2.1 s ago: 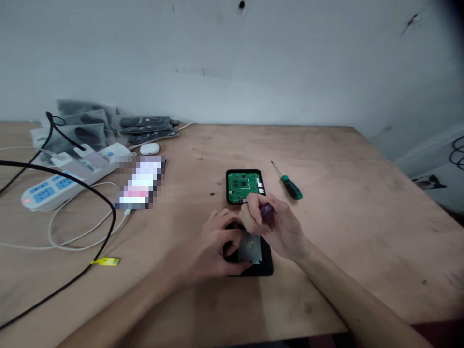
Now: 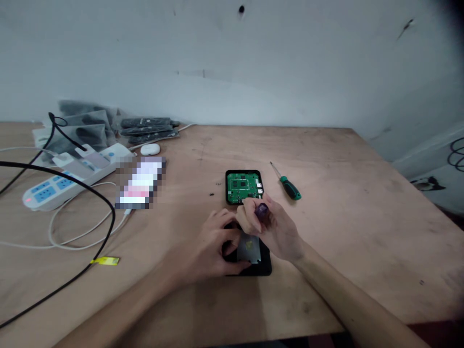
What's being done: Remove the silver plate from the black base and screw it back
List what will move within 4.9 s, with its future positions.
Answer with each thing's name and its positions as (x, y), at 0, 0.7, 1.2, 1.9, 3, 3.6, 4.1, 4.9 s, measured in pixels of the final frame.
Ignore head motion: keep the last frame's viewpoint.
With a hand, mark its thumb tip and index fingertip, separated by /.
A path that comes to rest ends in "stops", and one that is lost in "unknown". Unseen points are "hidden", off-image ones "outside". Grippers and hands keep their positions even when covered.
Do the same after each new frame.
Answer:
purple-handled screwdriver: (261, 212) (260, 214) (261, 213) (263, 212) (261, 210) (263, 211) (277, 204) (274, 203)
left hand: (249, 264)/(226, 255) (249, 264)/(227, 255) (249, 263)/(226, 255) (249, 264)/(226, 256) (246, 232)/(236, 227) (248, 230)/(234, 228) (240, 221)/(226, 227) (205, 193)/(198, 196)
right hand: (266, 190)/(262, 231) (261, 202)/(258, 224) (264, 200)/(263, 230) (264, 191)/(262, 227) (268, 189)/(257, 223) (274, 182)/(264, 226) (290, 172)/(283, 218) (277, 179)/(282, 213)

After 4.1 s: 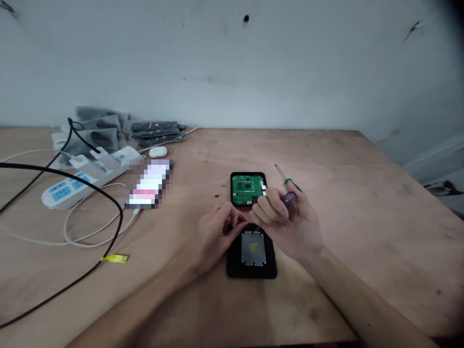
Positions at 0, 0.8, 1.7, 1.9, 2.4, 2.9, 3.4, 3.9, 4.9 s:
purple-handled screwdriver: (282, 206) (279, 205) (281, 205) (281, 204) (281, 204) (279, 202) (299, 187) (290, 190) (280, 187)
left hand: (245, 223)/(231, 228) (211, 195)/(204, 197) (210, 196)/(210, 197) (210, 196)/(210, 198) (209, 195)/(210, 199) (211, 195)/(211, 198) (210, 196)/(211, 197) (210, 196)/(211, 196) (211, 195)/(208, 191)
right hand: (295, 174)/(289, 219) (282, 181)/(287, 215) (287, 180)/(288, 215) (287, 177)/(287, 214) (285, 180)/(287, 215) (286, 178)/(283, 207) (323, 156)/(295, 170) (289, 190)/(286, 184) (294, 183)/(294, 181)

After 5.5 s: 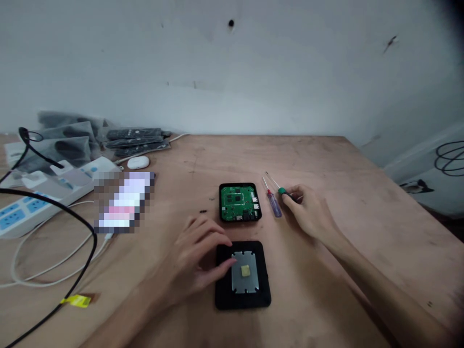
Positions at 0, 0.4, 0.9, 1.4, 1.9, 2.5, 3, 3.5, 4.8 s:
green-handled screwdriver: (285, 194) (302, 186) (291, 193) (285, 196) (282, 194) (283, 200) stops
silver metal plate: (245, 272) (245, 272) (239, 277) (240, 278) (244, 265) (247, 266) (245, 270) (244, 262) (248, 245)
black square base: (243, 275) (243, 275) (239, 284) (238, 285) (242, 274) (246, 274) (246, 276) (247, 281) (247, 281)
left hand: (230, 254)/(231, 246) (242, 284)/(243, 262) (246, 300)/(248, 261) (238, 299)/(249, 267) (250, 289)/(245, 256) (246, 285)/(248, 255) (245, 287)/(241, 261) (243, 281)/(233, 269) (239, 270)/(237, 228)
right hand: (284, 194)/(284, 196) (306, 183)/(298, 187) (292, 194)/(291, 194) (283, 198)/(284, 197) (282, 196)/(282, 197) (261, 213)/(258, 210) (256, 239)/(254, 246) (254, 248)/(249, 255) (265, 237)/(253, 238)

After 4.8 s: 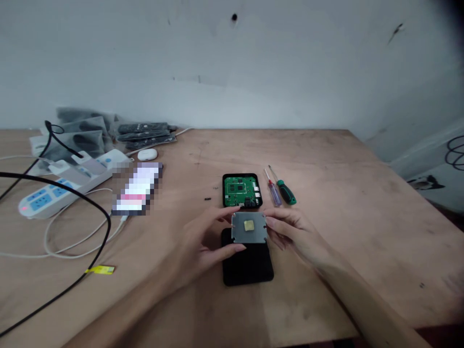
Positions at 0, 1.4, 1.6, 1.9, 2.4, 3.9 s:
silver metal plate: (249, 227) (242, 223) stops
left hand: (241, 248)/(238, 210) (241, 243)/(236, 208) (241, 242)/(236, 208) (238, 237)/(233, 206) stops

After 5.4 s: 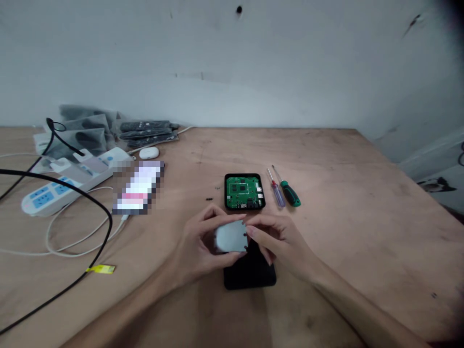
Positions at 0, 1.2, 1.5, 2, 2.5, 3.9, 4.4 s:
silver metal plate: (231, 237) (243, 226) stops
left hand: (244, 252)/(246, 217) (238, 243)/(235, 209) stops
right hand: (247, 229)/(240, 234) (258, 216)/(258, 225) (257, 216)/(254, 223) stops

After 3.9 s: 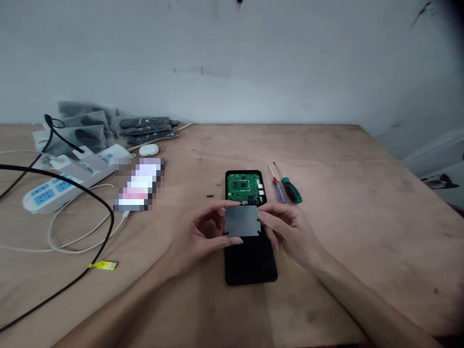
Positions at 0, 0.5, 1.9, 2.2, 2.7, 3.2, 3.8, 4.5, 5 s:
silver metal plate: (242, 220) (242, 221) (242, 221) (243, 221) (242, 221) (240, 216) (240, 215) (244, 225) (241, 237)
left hand: (239, 242)/(236, 208) (239, 242)/(237, 208) (242, 242)/(237, 207) (241, 242)/(236, 205) (240, 241)/(234, 206) (241, 234)/(235, 202) (241, 231)/(235, 202) (243, 247)/(240, 212) (245, 258)/(242, 221)
right hand: (258, 211)/(254, 218) (259, 212)/(254, 218) (259, 212)/(253, 218) (258, 211)/(254, 218) (258, 211)/(253, 219) (258, 209)/(251, 214) (248, 234)/(245, 198) (248, 248)/(247, 208) (245, 260)/(242, 216)

